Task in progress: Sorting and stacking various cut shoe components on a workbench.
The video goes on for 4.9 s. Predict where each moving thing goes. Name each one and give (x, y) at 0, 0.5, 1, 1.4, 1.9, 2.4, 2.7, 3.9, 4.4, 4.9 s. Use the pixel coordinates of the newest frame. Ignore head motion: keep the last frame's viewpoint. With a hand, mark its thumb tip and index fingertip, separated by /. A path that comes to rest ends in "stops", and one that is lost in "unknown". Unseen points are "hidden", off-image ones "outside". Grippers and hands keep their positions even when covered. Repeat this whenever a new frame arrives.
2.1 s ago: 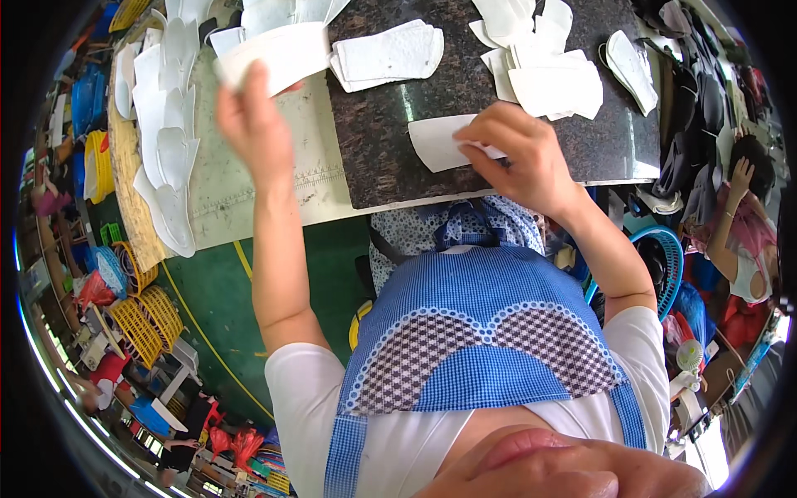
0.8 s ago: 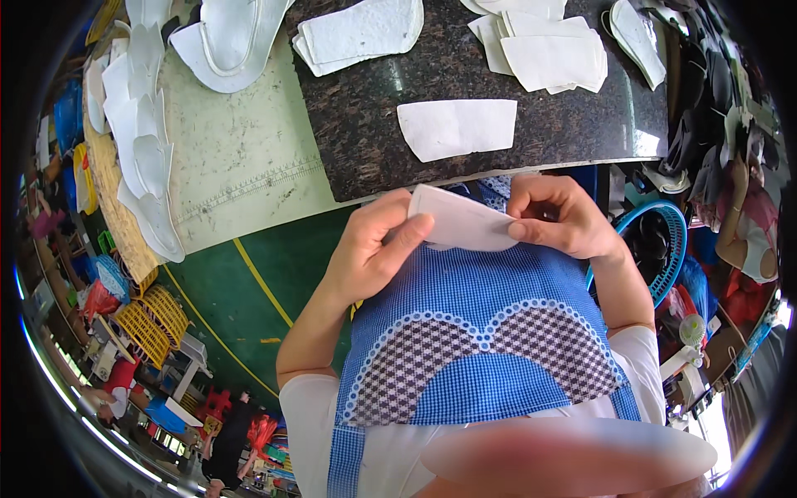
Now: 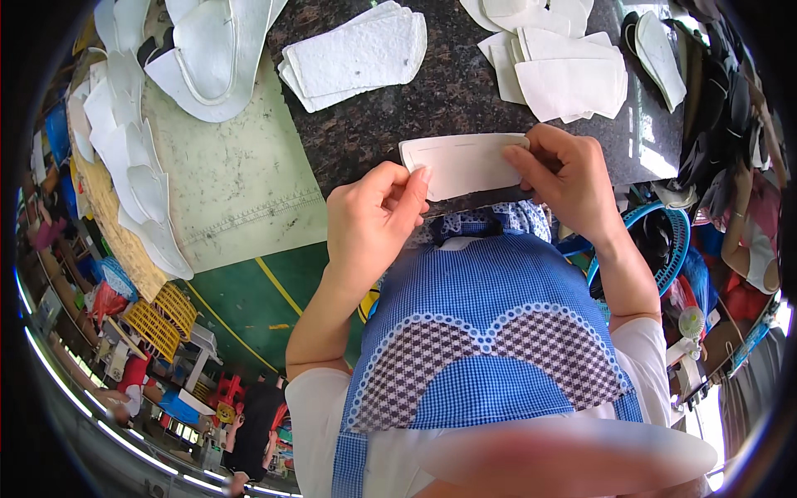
stack of beige marked shoe pieces: (354, 57) (354, 57) (354, 57) (354, 57) (366, 48) (346, 55) (355, 52) outside (345, 51) (318, 56)
beige marked shoe piece: (464, 164) (461, 168) (458, 161) (417, 151) stops
white cut fabric piece: (567, 87) (567, 87) (567, 87) (574, 66) (455, 141) (442, 190) stops
left hand: (428, 173)/(416, 196) (426, 179)/(412, 202) (466, 237)/(484, 159) (409, 143)/(410, 96) (340, 63)/(325, 50) (344, 59)/(331, 27) (342, 57)/(329, 24) (319, 52)/(316, 31) (320, 98)/(336, 76) (292, 89)/(304, 75)
right hand: (512, 153)/(532, 166) (506, 159)/(535, 172) (521, 152)/(541, 149) (580, 91)/(585, 85) (469, 147)/(479, 136) (378, 75)/(385, 65) (396, 47)/(405, 38) (518, 140)/(508, 119) (382, 77)/(356, 81) (392, 100)/(392, 86)

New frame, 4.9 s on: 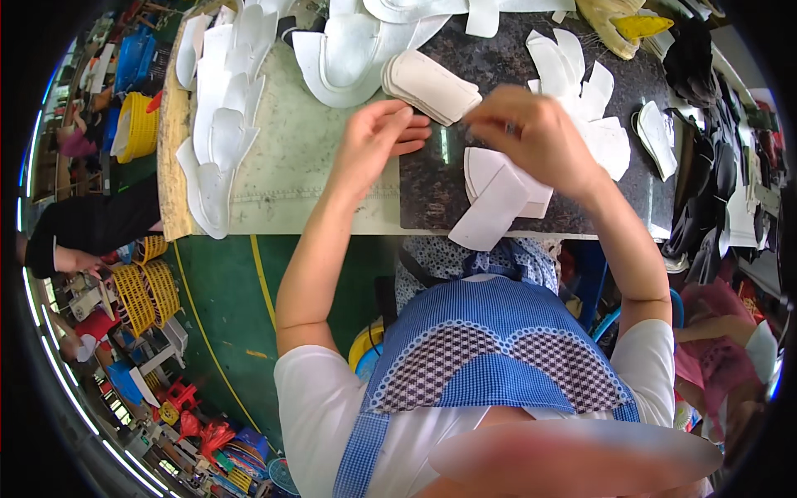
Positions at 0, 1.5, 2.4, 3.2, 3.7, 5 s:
white cut fabric piece: (491, 209) (506, 179) (526, 193) (508, 186) (508, 186) hidden
beige marked shoe piece: (428, 85) (428, 85) (428, 85) (428, 85) (430, 81) (511, 196)
white cut fabric piece: hidden (584, 143) (607, 129) (591, 144) stops
left hand: (405, 103)/(410, 101) (472, 217)/(479, 204) (514, 212)/(528, 193) (474, 216)/(479, 197) (428, 105)/(397, 49) (480, 190)/(467, 209)
right hand: (478, 129)/(479, 121) (598, 153)/(605, 132) (622, 131)/(610, 132) (490, 115)/(493, 100) (451, 92)/(456, 79) (542, 188)/(551, 201)

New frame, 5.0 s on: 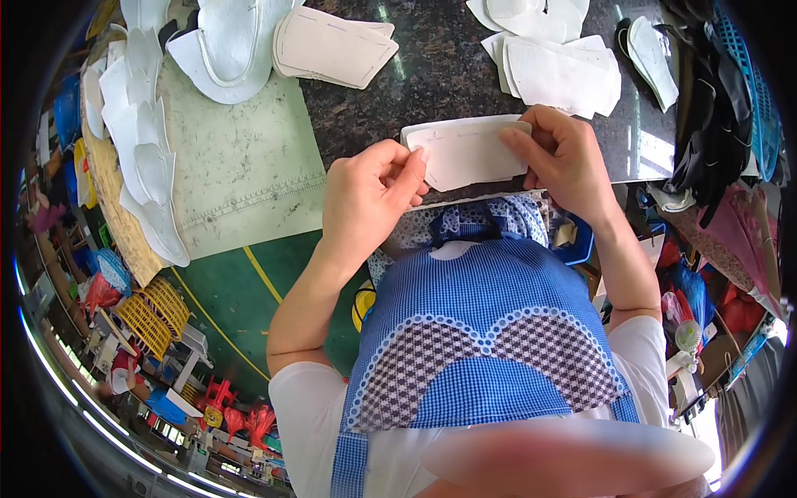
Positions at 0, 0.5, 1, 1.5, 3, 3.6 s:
white cut fabric piece: (563, 77) (563, 77) (563, 77) (579, 80) (459, 139) (459, 139)
beige marked shoe piece: (334, 49) (334, 49) (334, 49) (334, 49) (467, 216) (457, 160)
left hand: (427, 152)/(417, 174) (420, 153)/(406, 165) (421, 217)/(398, 137) (386, 157)/(390, 128) (427, 222)/(420, 219) (420, 155)/(400, 168)
right hand: (508, 133)/(522, 145) (501, 133)/(524, 152) (507, 125)/(537, 132) (585, 93)/(587, 91) (524, 206)/(528, 224) (505, 161)/(515, 179)

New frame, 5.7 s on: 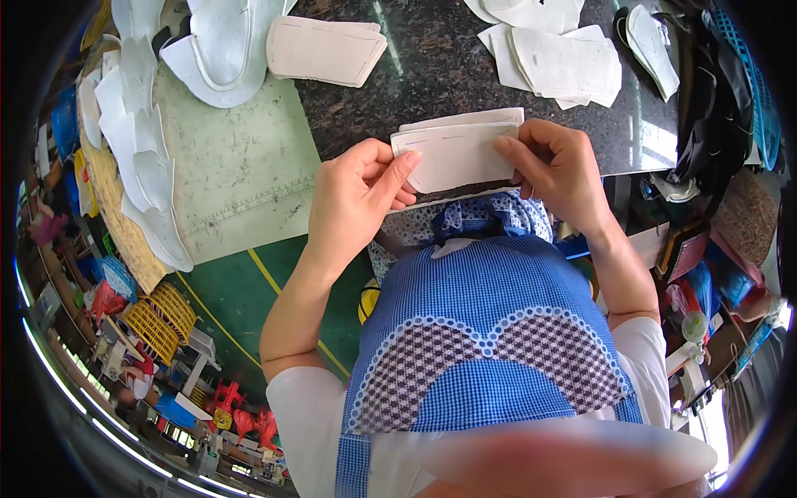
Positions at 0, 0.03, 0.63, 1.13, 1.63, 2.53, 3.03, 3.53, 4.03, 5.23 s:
white cut fabric piece: (562, 63) (562, 63) (551, 58) (453, 148) (452, 154) hidden hidden hidden hidden hidden
beige marked shoe piece: (323, 52) (323, 52) (323, 52) (340, 57) (456, 237) (450, 156) (451, 156) hidden hidden hidden
white cut fabric piece: hidden hidden hidden (565, 66) (565, 66) (565, 66) (586, 94) (456, 156) hidden hidden
beige marked shoe piece: hidden hidden hidden hidden (324, 54) (324, 54) (328, 58) (380, 165) (453, 162) (417, 181)
white cut fabric piece: hidden hidden hidden hidden hidden hidden hidden (573, 68) (573, 68) (453, 142)
left hand: (415, 155)/(406, 171) (416, 154)/(405, 172) (320, 54)/(308, 31) (310, 51)/(315, 37) (425, 250)/(429, 233) (394, 159)/(372, 181) (305, 52)/(315, 20) (356, 177)/(343, 169) (407, 165)/(407, 180) (308, 56)/(301, 37)
right hand: (503, 141)/(516, 164) (503, 142)/(517, 164) (568, 69)/(577, 63) (464, 166)/(469, 150) (501, 249)/(495, 230) (511, 144)/(539, 157) (576, 101)/(590, 93) (479, 221)/(501, 175) (503, 157)/(515, 175) (495, 162)/(503, 157)

